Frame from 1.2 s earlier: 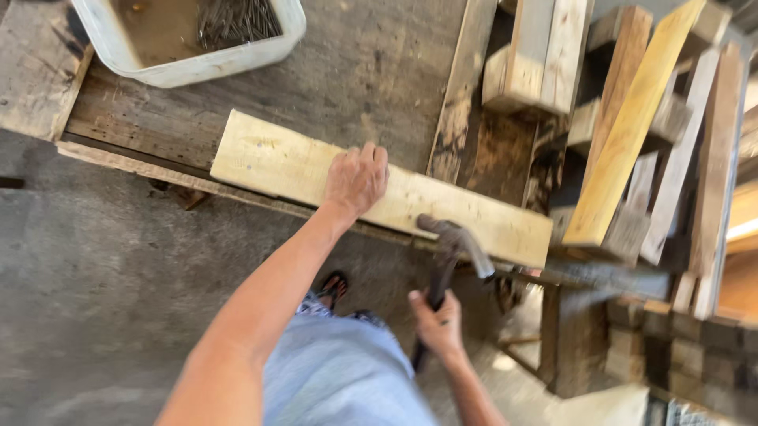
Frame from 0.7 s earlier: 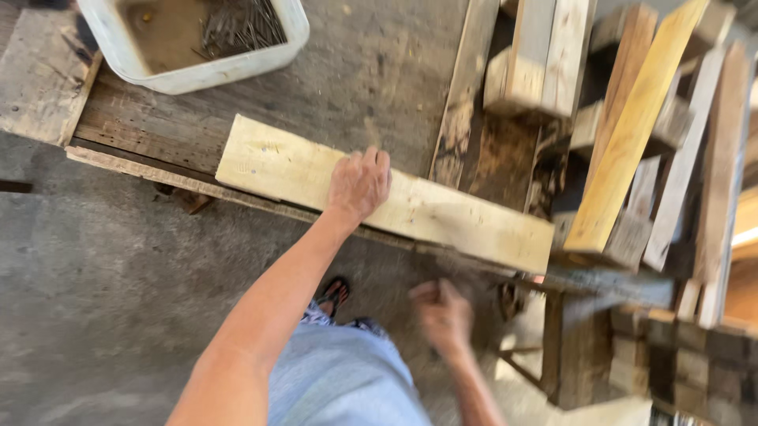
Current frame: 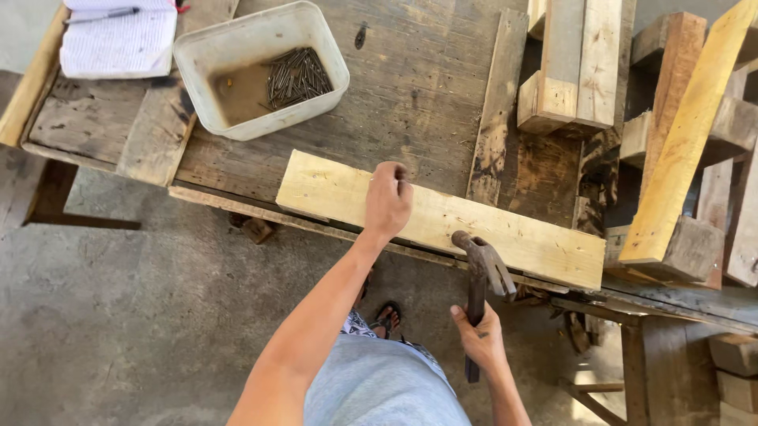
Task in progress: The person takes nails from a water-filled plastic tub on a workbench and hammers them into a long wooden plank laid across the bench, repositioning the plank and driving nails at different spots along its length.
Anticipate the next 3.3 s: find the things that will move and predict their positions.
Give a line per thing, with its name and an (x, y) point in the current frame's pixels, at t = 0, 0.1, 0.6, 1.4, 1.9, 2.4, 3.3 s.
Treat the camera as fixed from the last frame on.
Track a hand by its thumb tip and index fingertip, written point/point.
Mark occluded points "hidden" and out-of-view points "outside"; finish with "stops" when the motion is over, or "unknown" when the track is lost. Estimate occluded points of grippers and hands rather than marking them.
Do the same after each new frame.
claw hammer with dark handle: (477, 290) (475, 291) (462, 294) (464, 291) (516, 269) (506, 266) (568, 259)
small metal nail: hidden (389, 178) (395, 196) (443, 211) (448, 215) stops
left hand: (402, 181)/(402, 170) (398, 182)/(400, 167) (408, 200)/(408, 191) (455, 208)/(452, 206) (459, 217)/(453, 214) (451, 217)/(454, 203) (411, 180)/(398, 189)
right hand: (455, 309)/(465, 319) (451, 309)/(462, 318) (440, 309)/(450, 315) (440, 309)/(450, 320) (483, 296)/(494, 293) (483, 286)/(492, 292) (531, 284)/(538, 287)

